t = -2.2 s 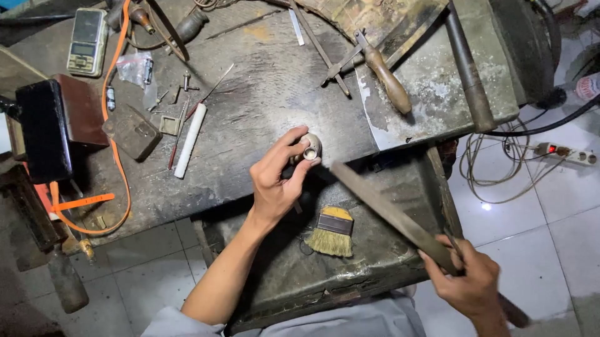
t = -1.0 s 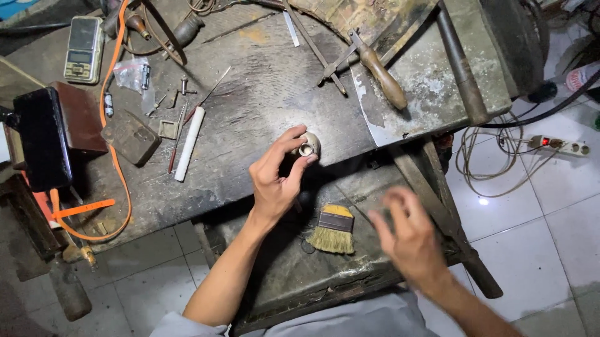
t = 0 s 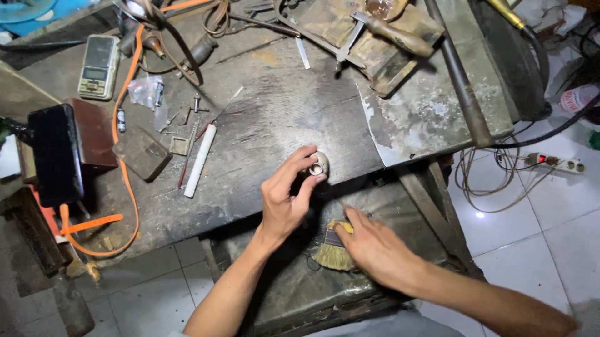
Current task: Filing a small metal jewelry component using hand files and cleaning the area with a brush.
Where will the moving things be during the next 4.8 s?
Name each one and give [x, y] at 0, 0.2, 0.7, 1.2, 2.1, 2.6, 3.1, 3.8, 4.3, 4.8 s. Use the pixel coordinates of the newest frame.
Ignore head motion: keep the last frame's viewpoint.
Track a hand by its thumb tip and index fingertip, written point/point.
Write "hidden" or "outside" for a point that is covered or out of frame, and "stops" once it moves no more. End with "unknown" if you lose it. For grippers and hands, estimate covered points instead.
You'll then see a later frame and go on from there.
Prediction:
small silver ring: [317, 169] [317, 169] [306, 141] [321, 140] [318, 171] [272, 192] [242, 200] [242, 201] [293, 237] [292, 230]
yellow-handled brush: [336, 245] [337, 253] [318, 95] [355, 133] [346, 202] [307, 207] hidden hidden [222, 159] [284, 215]
left hand: [318, 173]/[315, 162] [321, 174]/[316, 161] [311, 147]/[311, 134] [324, 150]/[324, 135] [317, 177]/[320, 166] [274, 197]/[274, 183] [248, 207]/[243, 190] [244, 208]/[239, 191] [298, 241]/[296, 231] [303, 238]/[298, 239]
right hand: [367, 245]/[344, 231] [371, 243]/[345, 237] [346, 93]/[315, 76] [376, 132]/[354, 128] [386, 220]/[342, 197] [332, 219]/[304, 207] [305, 101]/[281, 70] [263, 167]/[233, 150] [229, 149]/[241, 156] [290, 213]/[295, 219]

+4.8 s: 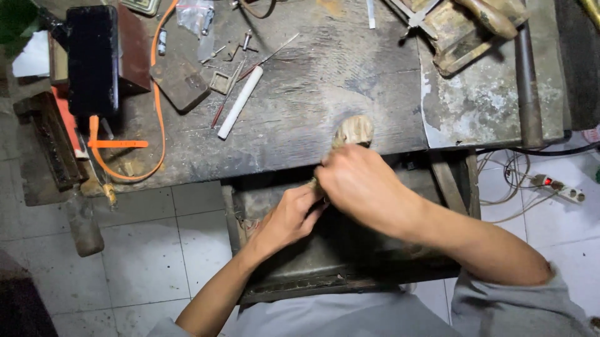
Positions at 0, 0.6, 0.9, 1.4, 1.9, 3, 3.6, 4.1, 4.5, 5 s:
small silver ring: [325, 192] [325, 184] [311, 167] [280, 156] [272, 156] hidden hidden [334, 205] [334, 196] [335, 184]
yellow-handled brush: [325, 173] [382, 174] [353, 173] [328, 89] [306, 131] [380, 184] [371, 201] [399, 177] [375, 198] [394, 169]
left hand: [329, 203]/[324, 203] [338, 186]/[323, 185] [322, 171]/[310, 169] [291, 160]/[280, 146] [282, 161]/[270, 145] [330, 192]/[341, 182] [318, 179]/[326, 172] [353, 210]/[354, 187] [354, 225]/[362, 227] [338, 173]/[357, 162]
right hand: [327, 174]/[329, 181] [411, 198]/[377, 173] [370, 187]/[347, 173] [314, 98]/[314, 66] [311, 148]/[290, 122] [379, 192]/[395, 181] [378, 214]/[401, 198] [396, 184]/[407, 173] [381, 200]/[391, 187] [401, 176]/[409, 180]

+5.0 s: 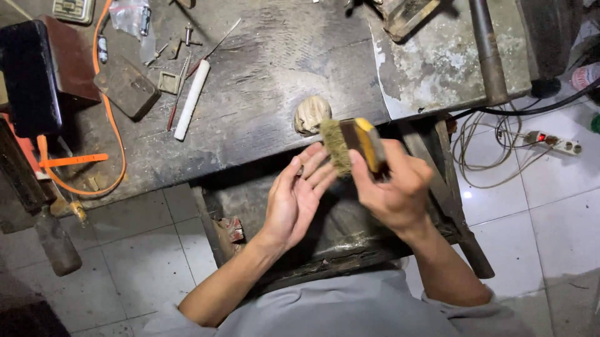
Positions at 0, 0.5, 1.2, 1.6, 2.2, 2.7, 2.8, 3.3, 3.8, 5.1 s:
small silver ring: [299, 170] [303, 153] [323, 113] [321, 118] stops
yellow-handled brush: [351, 147] [375, 68] stops
small red-handled file: hidden [370, 186] [363, 184] [355, 175] [340, 133] [341, 132] [341, 138] [340, 141] [339, 136] [336, 126]
left hand: [299, 159]/[320, 145] [324, 160]/[317, 148] [337, 123]/[321, 105] [335, 125]/[314, 105] [332, 118]/[308, 92] [329, 116]/[320, 113] stops
right hand: [357, 153]/[365, 156] [385, 113]/[416, 85] [371, 197]/[370, 195] [374, 197]/[369, 183] [353, 158]/[341, 139] [355, 162]/[340, 142] [354, 168]/[339, 148] [353, 168]/[337, 149] [353, 165]/[337, 147] [350, 155]/[333, 137]

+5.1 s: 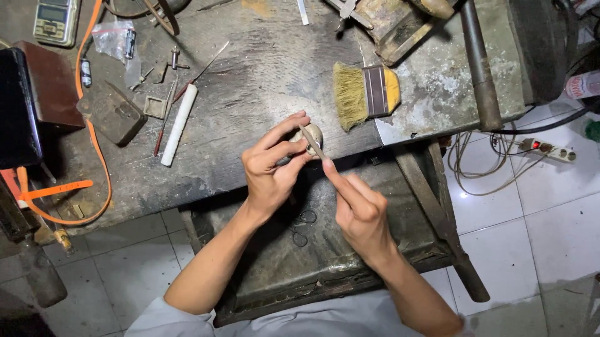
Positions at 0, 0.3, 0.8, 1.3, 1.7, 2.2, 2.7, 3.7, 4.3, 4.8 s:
small red-handled file: [325, 161] [324, 162] [326, 160] [326, 161] [321, 152] [322, 154] [323, 156] [323, 151] [344, 165] [330, 166]
right hand: [342, 182]/[324, 165] [342, 183]/[324, 166] [341, 180]/[324, 164] [342, 182]/[326, 165] [338, 172]/[319, 156] [338, 174]/[319, 157] [338, 176]/[321, 159] [338, 173]/[321, 157] [356, 187]/[345, 168] [346, 188]/[329, 169]

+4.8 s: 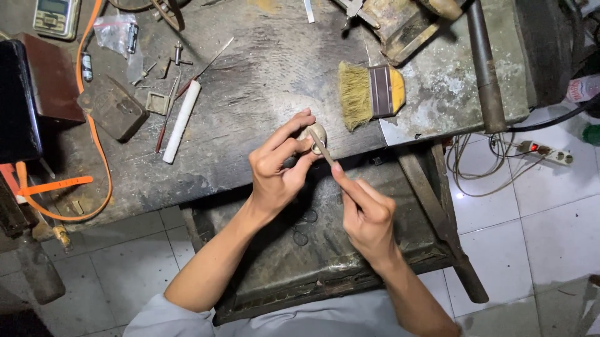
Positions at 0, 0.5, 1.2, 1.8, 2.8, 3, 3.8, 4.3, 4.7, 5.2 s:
small silver ring: [317, 149] [319, 148] [321, 139] stops
small red-handled file: [334, 166] [340, 151] [349, 166] [359, 166] [328, 142] [344, 166] [325, 138] [322, 135] [332, 145] [333, 145]
left hand: [323, 147]/[313, 146] [324, 148]/[317, 142] [320, 142]/[339, 133] [324, 145]/[330, 116] [319, 147]/[317, 113] [319, 145]/[316, 114] [319, 145]/[312, 118] [319, 146]/[310, 120] stops
right hand: [349, 188]/[333, 169] [349, 161]/[340, 137] [362, 182]/[350, 166] [373, 186]/[361, 170] [347, 163]/[329, 147] [359, 185]/[342, 169] [344, 161]/[326, 144] [341, 158]/[324, 142] [346, 169]/[331, 155] [349, 167]/[333, 150]

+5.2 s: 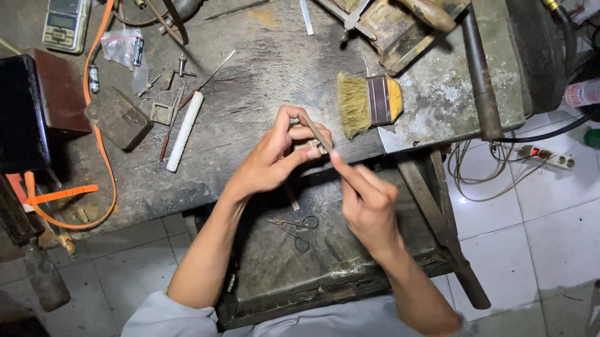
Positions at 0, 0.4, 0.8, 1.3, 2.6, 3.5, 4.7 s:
small red-handled file: [331, 152] [343, 177] [332, 160] [328, 150] [344, 171] [338, 163] [348, 178]
right hand: [347, 173]/[331, 157] [354, 199]/[346, 180] [348, 184]/[332, 167] [344, 174]/[328, 159] [358, 192]/[342, 175] [352, 185]/[336, 169] [359, 199]/[352, 181]

